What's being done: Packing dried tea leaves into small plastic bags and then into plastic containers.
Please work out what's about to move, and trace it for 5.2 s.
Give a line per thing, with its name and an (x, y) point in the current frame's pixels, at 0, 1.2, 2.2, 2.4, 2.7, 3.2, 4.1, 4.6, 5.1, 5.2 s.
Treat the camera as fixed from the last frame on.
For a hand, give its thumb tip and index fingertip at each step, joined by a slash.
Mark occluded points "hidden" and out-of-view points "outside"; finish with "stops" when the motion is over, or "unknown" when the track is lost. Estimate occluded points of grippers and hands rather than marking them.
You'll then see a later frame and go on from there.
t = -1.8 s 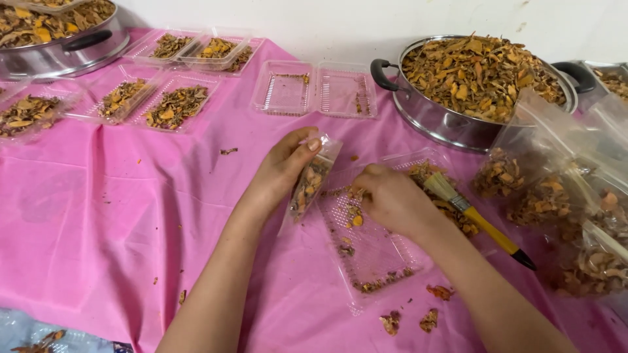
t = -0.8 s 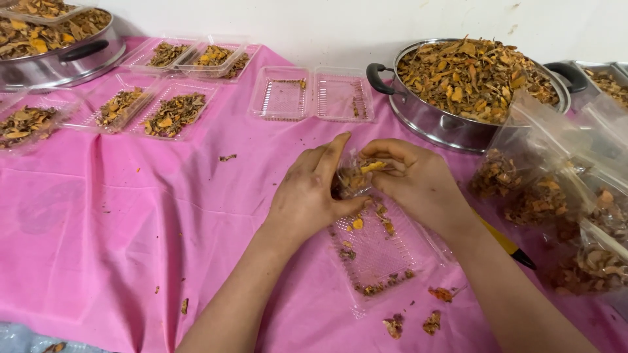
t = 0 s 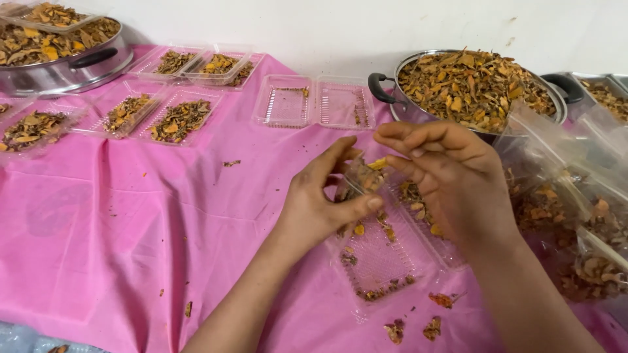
small clear zip bag of tea leaves: (357, 186) (336, 210) (319, 225) (331, 229) (337, 231) (370, 208) hidden hidden hidden (444, 191)
left hand: (379, 203)/(351, 137) (335, 177)/(368, 175) (333, 194)/(365, 193) (355, 195)/(377, 195) (348, 170)/(386, 177) (380, 203)/(392, 183) (342, 168)/(346, 162) (336, 175)/(335, 168) (333, 167)/(334, 162) (333, 164)/(337, 162)
right hand: (409, 152)/(405, 147) (407, 180)/(376, 168) (359, 245)/(330, 220) (349, 251)/(329, 228) (353, 243)/(336, 229) (381, 179)/(402, 132) (602, 191)/(552, 188) unknown

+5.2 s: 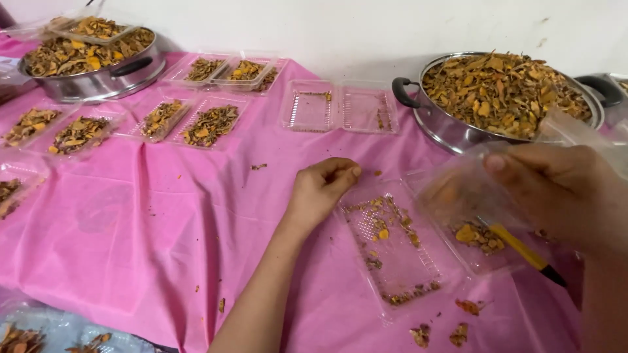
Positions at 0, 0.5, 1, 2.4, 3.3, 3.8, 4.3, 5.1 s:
small clear zip bag of tea leaves: (469, 201) (405, 269) (387, 215) (379, 219) (335, 178) stops
left hand: (356, 170)/(359, 169) (379, 204)/(433, 224) (366, 185)/(413, 198) (372, 210)/(394, 192) (328, 151)/(342, 165) (327, 147)/(339, 165) stops
right hand: (485, 166)/(503, 202) (422, 224)/(413, 235) (447, 173)/(449, 157) (424, 209)/(408, 199) (389, 219)/(375, 205) (382, 218)/(380, 214) (418, 234)/(380, 204) (421, 243)/(385, 207)

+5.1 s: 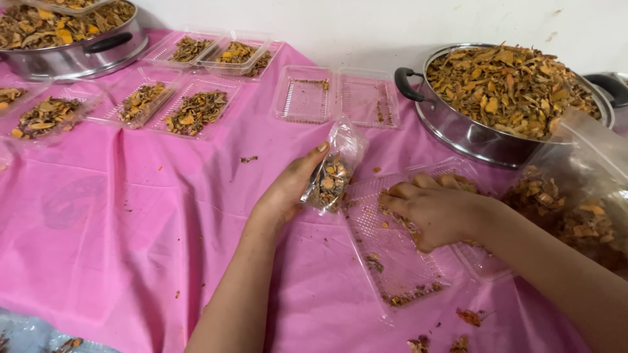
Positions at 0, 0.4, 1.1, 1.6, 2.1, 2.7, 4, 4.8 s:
small clear zip bag of tea leaves: (335, 172) (337, 172) (340, 187) (358, 208) (367, 209) (383, 213) (353, 210) (346, 208)
pinch of dried tea leaves: hidden (396, 212) (418, 170) (415, 171) (424, 169) hidden hidden hidden
left hand: (332, 138)/(340, 157) (336, 141)/(344, 158) (327, 173)/(347, 171) (359, 200)/(378, 191) (373, 204)/(385, 189) (401, 237)/(398, 183) (380, 187)/(367, 209) (370, 189)/(357, 203)
right hand: (423, 242)/(386, 203) (419, 224)/(393, 208) (414, 181)/(400, 177) (409, 185)/(399, 165) (423, 184)/(405, 155) (429, 179)/(429, 167) (387, 235)/(379, 228) (367, 262)/(364, 258)

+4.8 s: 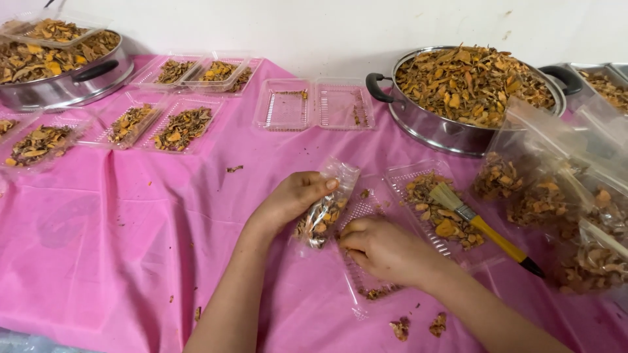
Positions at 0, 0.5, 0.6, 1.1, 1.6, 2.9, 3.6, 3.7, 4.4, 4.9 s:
small clear zip bag of tea leaves: (326, 206) (330, 218) (335, 221) (328, 207) (332, 204) (332, 204) (334, 205) (333, 206) (323, 196) (325, 198)
left hand: (345, 185)/(337, 200) (356, 209)/(348, 209) (362, 216)/(355, 211) (348, 191)/(344, 202) (350, 182)/(349, 194) (353, 180)/(350, 197) (350, 183)/(348, 198) (348, 183)/(348, 195) (336, 161)/(336, 182) (339, 161)/(342, 184)
right hand: (351, 257)/(349, 253) (401, 189)/(388, 176) (388, 191)/(376, 176) (398, 185)/(383, 177) (379, 204)/(374, 203) (379, 240)/(374, 239) (381, 250)/(364, 253) (376, 267)/(362, 274) (383, 240)/(368, 245) (392, 223)/(366, 224)

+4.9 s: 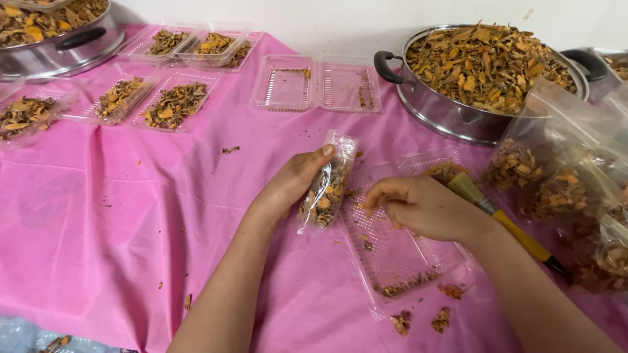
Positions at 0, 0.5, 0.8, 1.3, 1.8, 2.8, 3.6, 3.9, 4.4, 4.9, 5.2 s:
left hand: (344, 145)/(346, 170) (341, 145)/(343, 173) (342, 142)/(344, 172) (341, 140)/(340, 167) (338, 140)/(332, 164) (339, 149)/(341, 165) (352, 189)/(357, 173) (350, 185)/(356, 173) (350, 175)/(350, 182) stops
right hand: (397, 214)/(369, 214) (380, 202)/(360, 198) (368, 203)/(364, 194) (341, 214)/(368, 199) (345, 201)/(357, 199) (340, 201)/(355, 203) (370, 158)/(360, 145) (364, 156)/(352, 150) (401, 181)/(398, 177) (392, 185)/(392, 189) (367, 197)/(370, 196)

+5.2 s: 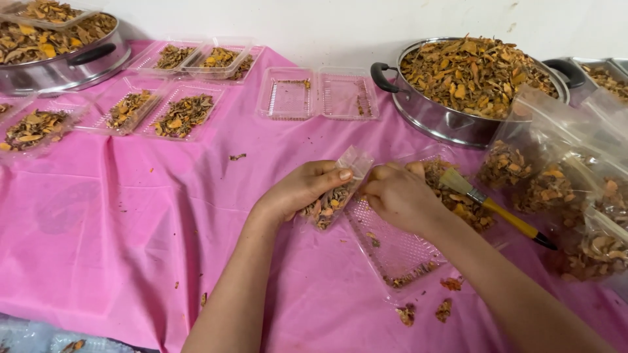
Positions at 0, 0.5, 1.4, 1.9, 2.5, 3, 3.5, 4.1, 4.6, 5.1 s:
left hand: (357, 172)/(355, 183) (358, 172)/(357, 181) (356, 171)/(356, 182) (355, 171)/(355, 183) (355, 170)/(356, 183) (356, 171)/(356, 183) (357, 178)/(354, 187) (365, 183)/(361, 189) (369, 178)/(358, 193) (368, 176)/(356, 194)
right hand: (369, 200)/(372, 198) (357, 203)/(361, 201) (373, 194)/(367, 195) (375, 195)/(367, 195) (364, 213)/(362, 203) (362, 213)/(361, 216) (392, 198)/(380, 195) (396, 163)/(383, 155) (409, 216)/(391, 187) (404, 214)/(397, 197)

